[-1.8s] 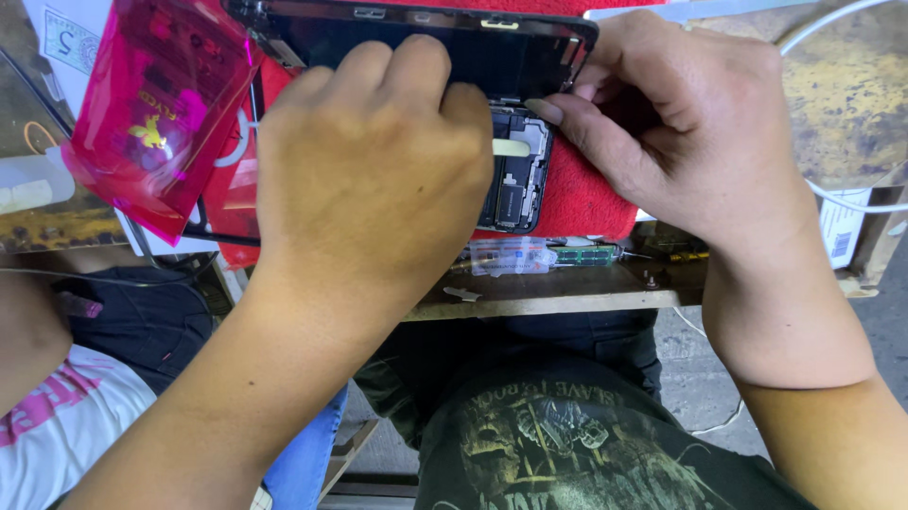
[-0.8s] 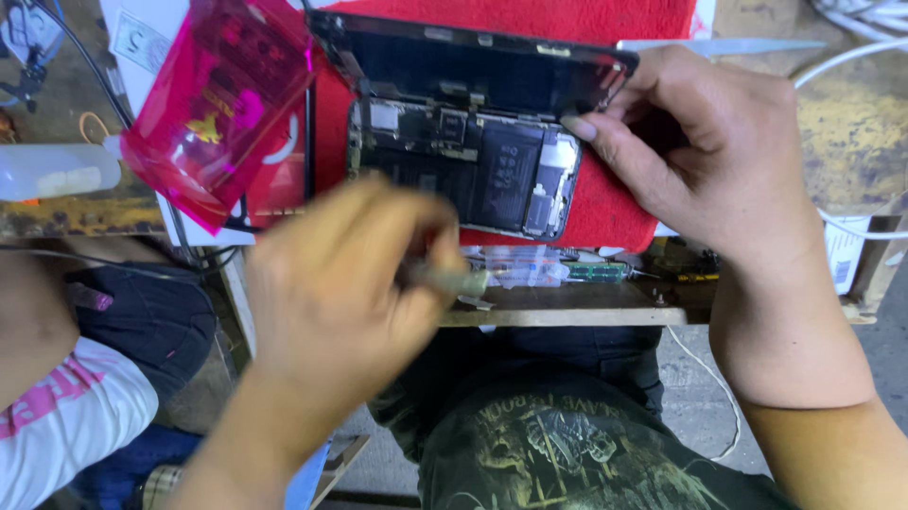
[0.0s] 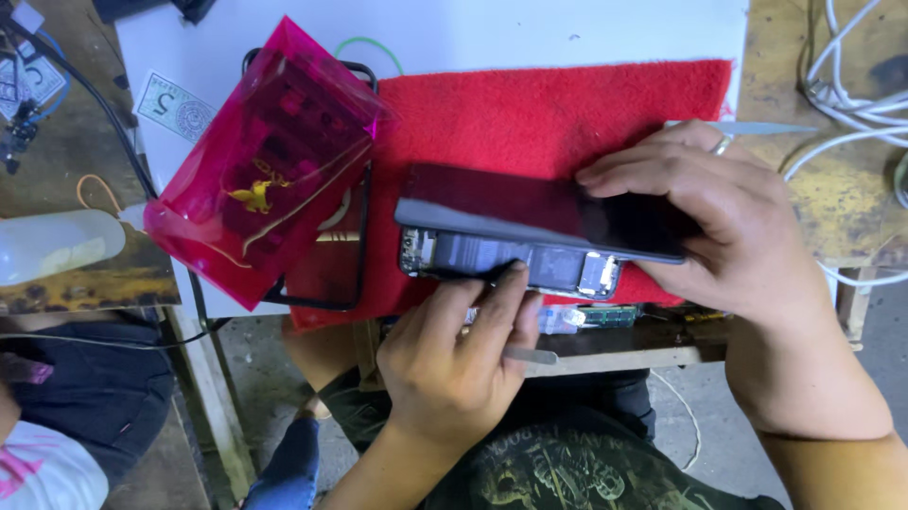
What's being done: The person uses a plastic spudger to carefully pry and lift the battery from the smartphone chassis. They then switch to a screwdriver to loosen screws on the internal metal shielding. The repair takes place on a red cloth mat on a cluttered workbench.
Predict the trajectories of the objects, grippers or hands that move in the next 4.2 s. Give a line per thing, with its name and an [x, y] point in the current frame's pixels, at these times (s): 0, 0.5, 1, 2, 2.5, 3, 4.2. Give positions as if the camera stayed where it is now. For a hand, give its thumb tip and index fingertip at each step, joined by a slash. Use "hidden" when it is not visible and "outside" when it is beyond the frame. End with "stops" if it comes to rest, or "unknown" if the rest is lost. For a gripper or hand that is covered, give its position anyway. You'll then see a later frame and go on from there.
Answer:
opened black smartphone: [514, 238] [510, 236] [511, 225] [519, 238] [525, 235] [526, 223] [521, 217]
flat metal pry tool: [519, 353] [517, 352] [517, 348] [509, 334] [475, 377] [535, 354] [540, 301]
left hand: [533, 294]/[521, 261] [546, 299]/[521, 262] [546, 303]/[521, 263] [508, 316]/[514, 270] [497, 380]/[481, 338] [568, 291]/[570, 268] [569, 264]/[570, 243]
right hand: [614, 242]/[607, 190] [598, 249]/[583, 161] [611, 211]/[596, 168] [631, 215]/[612, 182] [626, 214]/[605, 179] [637, 197]/[620, 166] [630, 197]/[613, 167]

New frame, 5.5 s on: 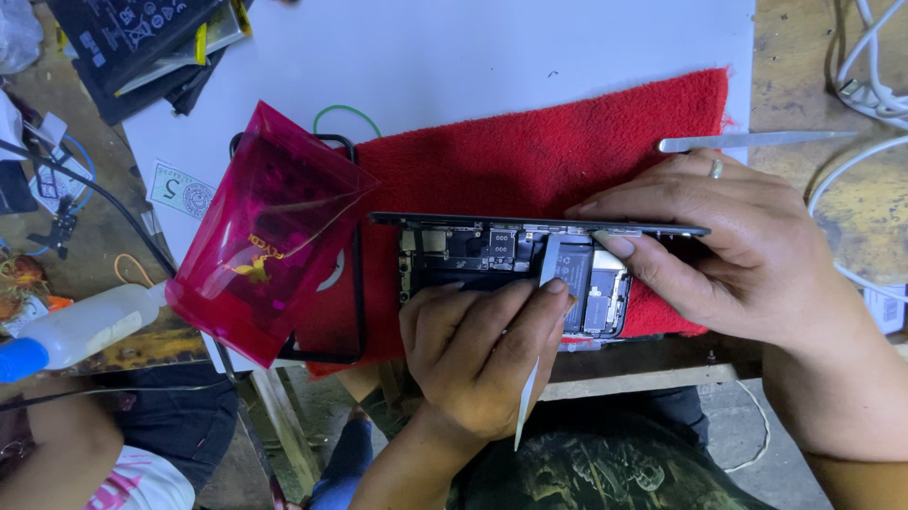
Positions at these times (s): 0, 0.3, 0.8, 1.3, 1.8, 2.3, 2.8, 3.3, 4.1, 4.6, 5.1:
flat metal pry tool: [535, 354] [534, 356] [535, 357] [533, 357] [524, 355] [517, 351] [511, 358] [510, 341] [498, 329] stops
left hand: [564, 307]/[561, 290] [565, 305]/[560, 294] [572, 307]/[559, 289] [567, 307]/[556, 284] [558, 311]/[548, 284] [550, 316]/[545, 287] [549, 319]/[542, 295] [553, 348]/[536, 333] [544, 329]/[526, 318] [545, 323]/[528, 318] [548, 321]/[534, 315]
right hand: [621, 242]/[598, 212] [621, 244]/[598, 211] [618, 241]/[599, 211] [618, 245]/[599, 211] [623, 243]/[604, 209] [625, 238]/[607, 209] [629, 239]/[607, 207] [608, 261]/[599, 208] [625, 249]/[601, 209] [620, 242]/[596, 206] [617, 240]/[595, 208]

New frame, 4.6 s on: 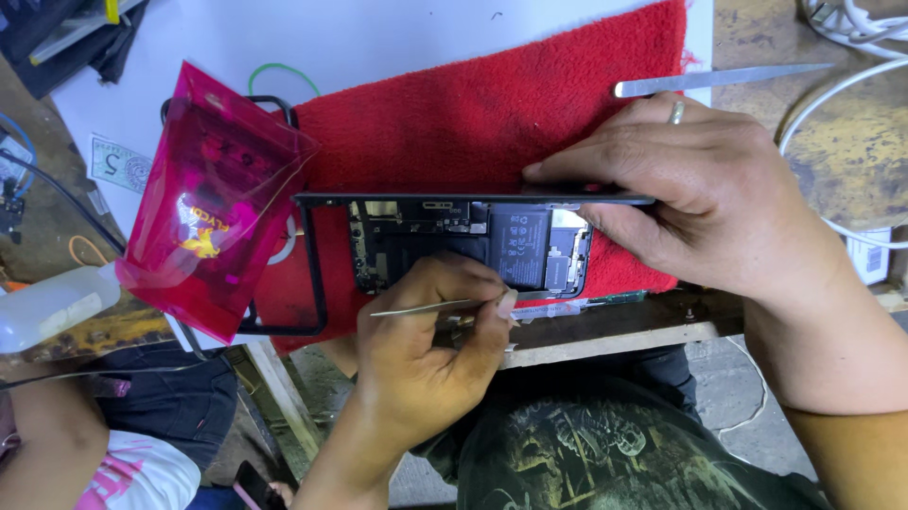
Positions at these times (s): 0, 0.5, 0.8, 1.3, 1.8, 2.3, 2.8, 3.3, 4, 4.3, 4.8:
flat metal pry tool: [458, 303] [460, 302] [461, 300] [460, 303] [475, 303] [473, 303] [375, 331] [572, 365] [542, 363] [593, 372] [627, 373]
left hand: [506, 298]/[489, 294] [509, 296]/[494, 290] [511, 292]/[494, 291] [512, 294]/[493, 291] [518, 299]/[501, 290] [514, 298]/[501, 288] [462, 330]/[482, 316] [545, 336]/[559, 296] [531, 326]/[549, 301] [557, 351]/[547, 323] [577, 351]/[553, 357]

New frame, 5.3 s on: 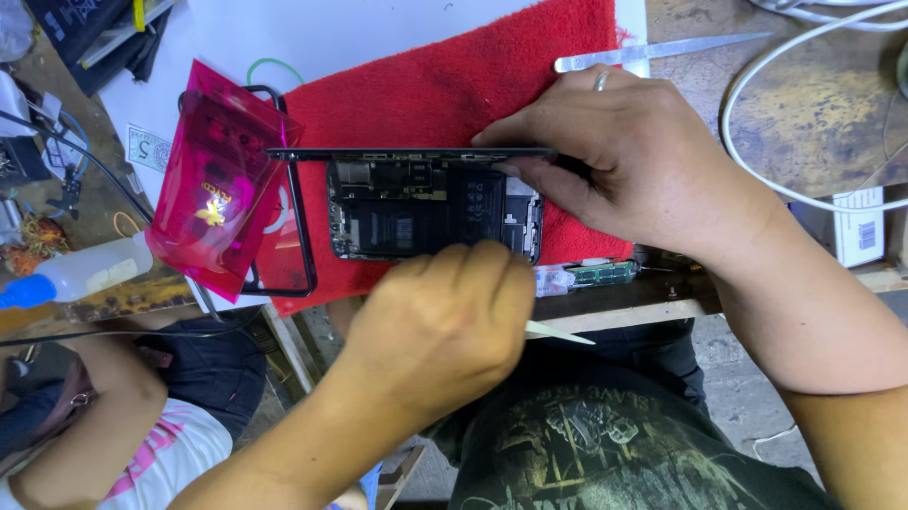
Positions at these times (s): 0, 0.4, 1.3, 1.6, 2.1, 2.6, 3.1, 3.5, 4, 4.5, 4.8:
opened black smartphone: [436, 201] [432, 200] [437, 185] [448, 164] [437, 185] [417, 183] [417, 179] stops
flat metal pry tool: [542, 329] [478, 315] hidden hidden [395, 287] [443, 199] [444, 194] [445, 197] [443, 202] stops
left hand: [508, 305]/[496, 301] [501, 304]/[489, 284] [327, 334]/[350, 325] [293, 327]/[333, 337] [435, 280]/[435, 269] [494, 197]/[470, 186] [495, 194]/[478, 181] [496, 193]/[479, 185] [496, 202]/[481, 200] stops
right hand: [526, 173]/[500, 141] [520, 172]/[490, 139] [520, 166]/[525, 144] [534, 153]/[534, 139] [547, 172]/[511, 134] [531, 173]/[489, 133] [532, 170]/[494, 131] [531, 165]/[493, 128] stops

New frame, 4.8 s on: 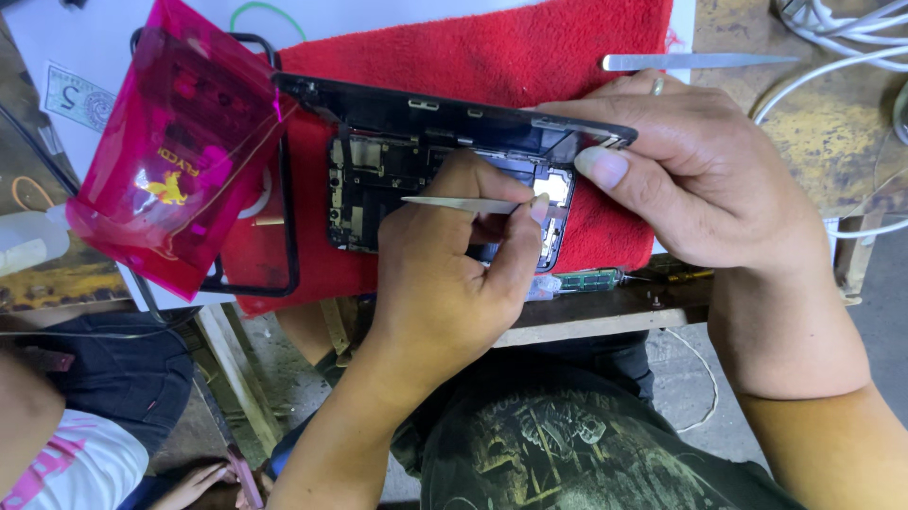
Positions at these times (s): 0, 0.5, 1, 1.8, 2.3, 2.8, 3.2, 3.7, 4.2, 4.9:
flat metal pry tool: [478, 205] [481, 210] [479, 211] [486, 221] [479, 217] [478, 215] [480, 218] [488, 224] [488, 225] [471, 223]
left hand: [537, 210]/[523, 207] [539, 210]/[525, 207] [544, 212]/[526, 210] [542, 226]/[528, 220] [538, 219]/[524, 217] [539, 215]/[524, 213] [541, 222]/[526, 220] [543, 234]/[521, 229] [546, 232]/[521, 235] [536, 229]/[521, 226]
right hand: [592, 165]/[548, 122] [597, 166]/[553, 120] [597, 167]/[553, 120] [594, 165]/[551, 123] [593, 164]/[554, 122] [592, 162]/[552, 118] [596, 164]/[565, 129] [595, 161]/[577, 135] [594, 162]/[561, 125] [593, 163]/[557, 121]

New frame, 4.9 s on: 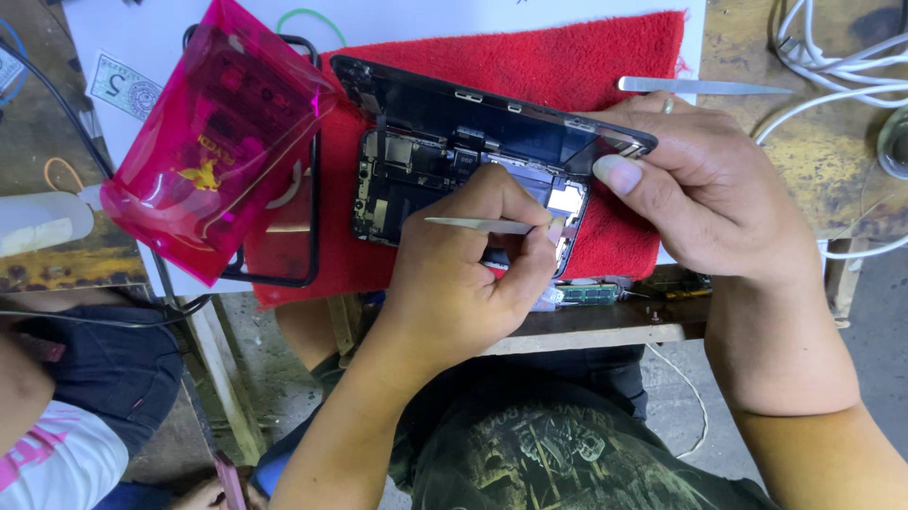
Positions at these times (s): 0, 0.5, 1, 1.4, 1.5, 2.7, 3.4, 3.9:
flat metal pry tool: [491, 225] [499, 235] [497, 235] [503, 238] [499, 237] [427, 390] [500, 209] [495, 210]
left hand: [551, 233]/[538, 229] [552, 244]/[536, 242] [555, 245]/[536, 243] [558, 256]/[537, 249] [556, 263]/[533, 253] [518, 332]/[502, 322] [562, 203]/[561, 199] [557, 195]/[537, 198]

